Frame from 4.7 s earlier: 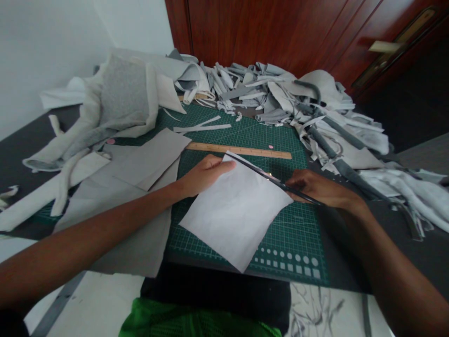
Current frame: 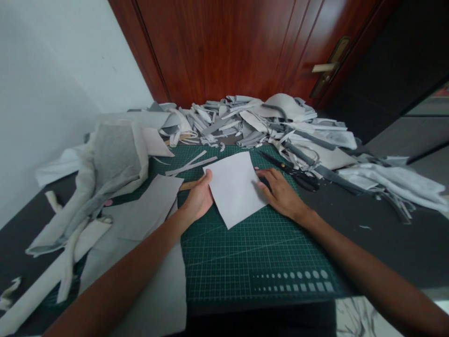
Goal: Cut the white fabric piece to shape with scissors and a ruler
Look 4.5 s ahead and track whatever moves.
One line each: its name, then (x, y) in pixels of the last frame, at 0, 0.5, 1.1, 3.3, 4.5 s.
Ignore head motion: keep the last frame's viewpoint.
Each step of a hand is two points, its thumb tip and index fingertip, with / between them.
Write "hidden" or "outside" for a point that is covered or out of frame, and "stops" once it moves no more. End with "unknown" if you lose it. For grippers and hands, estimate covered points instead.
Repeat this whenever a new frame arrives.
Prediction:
white fabric square: (236, 188) (215, 174) (253, 215) hidden (235, 221)
thin white fabric strip: (290, 208) (290, 208) hidden (247, 204) (270, 168)
left hand: (210, 167)/(223, 166) (206, 163)/(224, 155) (227, 222)/(246, 200) unknown
right hand: (260, 183)/(256, 173) (268, 176)/(266, 177) (264, 178)/(258, 180) (260, 200)/(259, 198) (256, 196)/(246, 182)

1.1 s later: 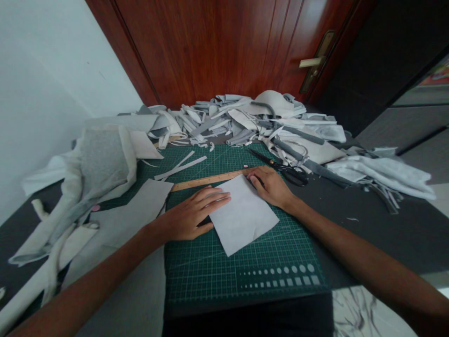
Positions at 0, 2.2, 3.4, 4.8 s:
white fabric square: (241, 214) hidden (223, 221) (222, 218)
thin white fabric strip: hidden (234, 203) (257, 166) (257, 166)
right hand: (252, 176)/(247, 178) (249, 199)/(248, 197) (244, 195)/(235, 181) (247, 193)/(238, 185)

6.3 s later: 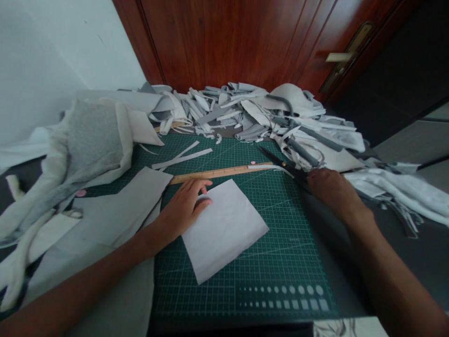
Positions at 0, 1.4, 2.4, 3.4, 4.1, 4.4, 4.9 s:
white fabric square: (221, 227) (209, 246) (220, 237) (217, 245) (216, 234) (215, 235) (218, 237)
black tailor scissors: (289, 169) (286, 156) (247, 198) (247, 203) (252, 195) (249, 195) (247, 194)
left hand: (208, 198)/(211, 188) (211, 199)/(199, 216) (214, 201)/(220, 201) (215, 207)/(222, 207) (205, 184)/(215, 196) (203, 183)/(216, 195) (212, 191)/(209, 209)
right hand: (309, 177)/(309, 182) (285, 170)/(290, 175) (263, 201)/(265, 192) (264, 205)/(266, 197) (268, 203)/(269, 196) (266, 204)/(268, 197) (264, 204)/(268, 196)

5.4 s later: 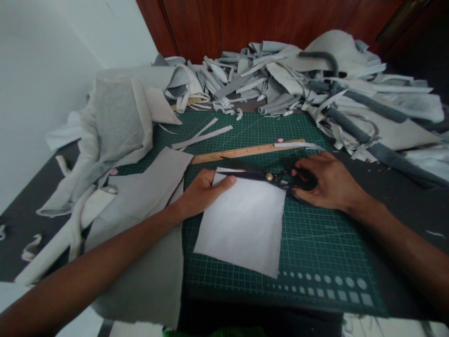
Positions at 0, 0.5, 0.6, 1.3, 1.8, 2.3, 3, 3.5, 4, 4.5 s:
left hand: (239, 179)/(241, 184) (238, 181)/(236, 190) (239, 182)/(232, 193) (240, 185)/(243, 189) (238, 182)/(246, 179) (238, 183)/(244, 184) (238, 182)/(244, 179) (237, 183)/(246, 181) (239, 183)/(244, 185) (238, 181)/(242, 184)
right hand: (292, 187)/(296, 179) (291, 187)/(299, 180) (291, 186)/(300, 181) (295, 189)/(305, 184) (294, 188)/(302, 180) (294, 189)/(303, 181) (295, 190)/(304, 184) (297, 192)/(303, 183) (298, 189)/(308, 185) (297, 189)/(307, 185)

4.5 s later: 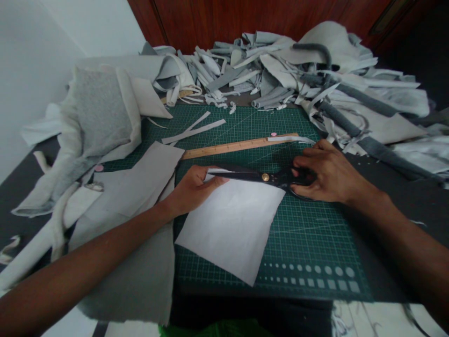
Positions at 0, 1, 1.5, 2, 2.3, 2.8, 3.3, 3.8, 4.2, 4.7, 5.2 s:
left hand: (230, 176)/(235, 180) (231, 174)/(230, 180) (231, 174)/(224, 186) (229, 170)/(233, 181) (230, 175)/(231, 181) (231, 178)/(233, 182) (232, 181)/(230, 186) (232, 180)/(236, 182) (232, 180)/(240, 180) (232, 179)/(240, 181) (234, 181)/(237, 185)

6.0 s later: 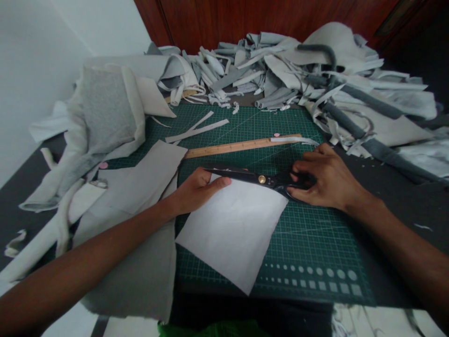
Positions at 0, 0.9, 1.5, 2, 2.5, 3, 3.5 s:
white fabric square: (232, 231) (233, 234) (233, 233) (230, 199) (231, 202) (250, 196) (250, 197)
black tailor scissors: (265, 180) (264, 181) (263, 180) (279, 145) (290, 140) (286, 138) (279, 152)
left hand: (237, 180)/(241, 186) (234, 183)/(229, 192) (235, 179)/(225, 196) (218, 157)/(227, 156) (246, 189)/(257, 165) (259, 165)/(246, 163) (239, 166)/(236, 164)
right hand: (286, 186)/(298, 183) (284, 185)/(297, 179) (284, 184)/(299, 181) (288, 166)/(303, 174) (292, 158)/(306, 170) (292, 157)/(308, 169) (294, 165)/(305, 164)

